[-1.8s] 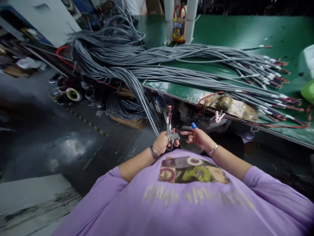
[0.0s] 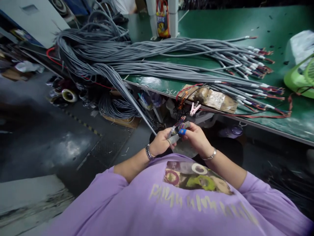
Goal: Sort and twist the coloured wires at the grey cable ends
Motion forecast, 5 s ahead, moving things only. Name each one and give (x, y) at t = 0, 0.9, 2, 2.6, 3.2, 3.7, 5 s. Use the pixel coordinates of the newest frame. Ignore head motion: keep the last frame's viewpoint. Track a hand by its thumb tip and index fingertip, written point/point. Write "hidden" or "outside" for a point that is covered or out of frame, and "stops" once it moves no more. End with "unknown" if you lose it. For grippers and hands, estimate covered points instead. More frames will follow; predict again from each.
bunch of grey cables with coloured wire ends: (148, 123) (148, 119) (148, 120) (153, 117) (155, 116) (153, 115) (157, 109)
left hand: (182, 137)/(177, 137) (178, 125)/(173, 131) (179, 127)/(176, 135) (186, 124)/(181, 131) (188, 128)/(180, 135) (188, 127)/(180, 134) (189, 120)/(182, 124)
right hand: (179, 130)/(181, 129) (181, 129)/(181, 127) (179, 126)/(183, 130) (188, 122)/(189, 126) (192, 122)/(190, 124) (197, 119)/(198, 122) (202, 96)/(191, 108)

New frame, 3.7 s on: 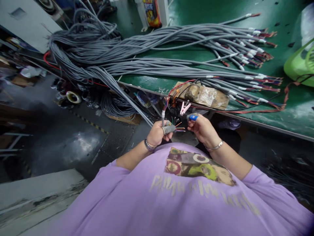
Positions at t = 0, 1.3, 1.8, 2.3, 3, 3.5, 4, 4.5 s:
bunch of grey cables with coloured wire ends: (145, 117) (148, 112) (148, 116) stops
left hand: (178, 127)/(172, 133) (179, 121)/(174, 123) (180, 124)/(174, 129) (182, 119)/(177, 125) (181, 121)/(176, 128) (181, 119)/(176, 125) (180, 122)/(175, 129) (180, 119)/(175, 126)
right hand: (187, 118)/(189, 120) (191, 95)/(183, 106) (192, 98)/(181, 108) (189, 97)/(182, 106) (186, 102)/(182, 107) (189, 97)/(181, 106) (194, 97)/(181, 107) (188, 99)/(182, 108)

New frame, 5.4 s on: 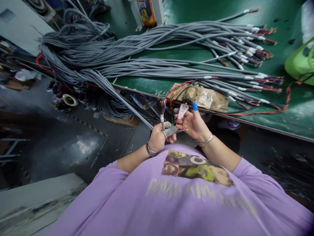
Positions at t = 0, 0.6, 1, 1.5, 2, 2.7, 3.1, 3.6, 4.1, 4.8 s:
right hand: (191, 100)/(179, 111) (190, 103)/(179, 112) (191, 104)/(179, 114) (189, 100)/(180, 110) (191, 100)/(180, 110) (190, 100)/(179, 109) (180, 124)/(177, 124) (176, 128)/(179, 126) (190, 99)/(179, 111) (187, 113)/(180, 122)

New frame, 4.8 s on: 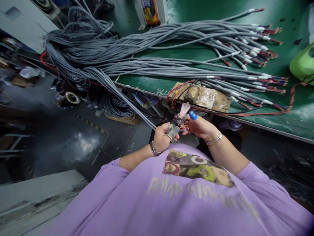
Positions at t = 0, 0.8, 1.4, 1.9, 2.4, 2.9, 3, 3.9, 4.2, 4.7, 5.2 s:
left hand: (182, 129)/(176, 134) (181, 128)/(177, 134) (174, 127)/(173, 132) (172, 124)/(171, 128) (173, 125)/(172, 130) (174, 127)/(172, 133) (175, 127)/(173, 133) (174, 127)/(172, 132) (173, 126)/(171, 132) (172, 124)/(171, 129) (174, 123)/(172, 128)
right hand: (188, 113)/(181, 122) (181, 128)/(183, 127) (181, 122)/(180, 125) (177, 127)/(180, 128) (173, 124)/(176, 125) (180, 120)/(180, 122) (177, 124)/(176, 124) (178, 119)/(179, 121) (175, 125)/(176, 125) (176, 125)/(179, 127) (192, 109)/(186, 119)

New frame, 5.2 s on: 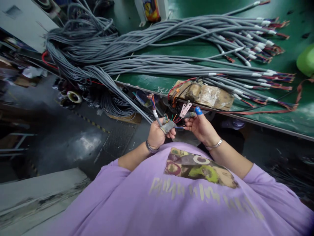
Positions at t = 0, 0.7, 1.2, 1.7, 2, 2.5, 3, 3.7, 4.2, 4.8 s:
left hand: (175, 121)/(173, 126) (183, 123)/(177, 129) (179, 123)/(176, 129) (180, 120)/(177, 127) (182, 121)/(177, 128) (177, 121)/(175, 126) (180, 118)/(176, 125) (175, 123)/(174, 127) (175, 118)/(174, 125) (177, 119)/(175, 125)
right hand: (193, 107)/(187, 117) (192, 99)/(184, 108) (188, 101)/(182, 110) (189, 100)/(183, 107) (190, 99)/(183, 107) (188, 100)/(183, 108) (190, 98)/(181, 107) (197, 100)/(181, 109) (189, 99)/(183, 107) (188, 100)/(183, 105)

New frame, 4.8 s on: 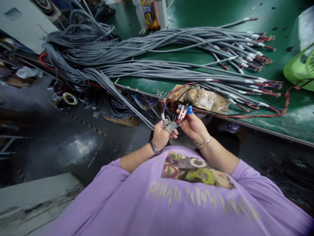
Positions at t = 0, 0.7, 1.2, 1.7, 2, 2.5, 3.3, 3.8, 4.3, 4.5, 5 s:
left hand: (176, 122)/(174, 128) (174, 127)/(172, 132) (181, 132)/(175, 137) (178, 123)/(175, 130) (180, 122)/(177, 129) (181, 124)/(177, 131) (181, 133)/(176, 137) (175, 128)/(173, 134) (172, 124)/(171, 130) stops
right hand: (187, 103)/(182, 109) (187, 119)/(179, 125) (176, 126)/(178, 126) (187, 106)/(183, 115) (194, 103)/(183, 115) (195, 100)/(183, 112) (175, 127)/(177, 127) (173, 126)/(175, 127) (174, 124)/(179, 127) (176, 124)/(181, 126) (174, 126)/(178, 126)

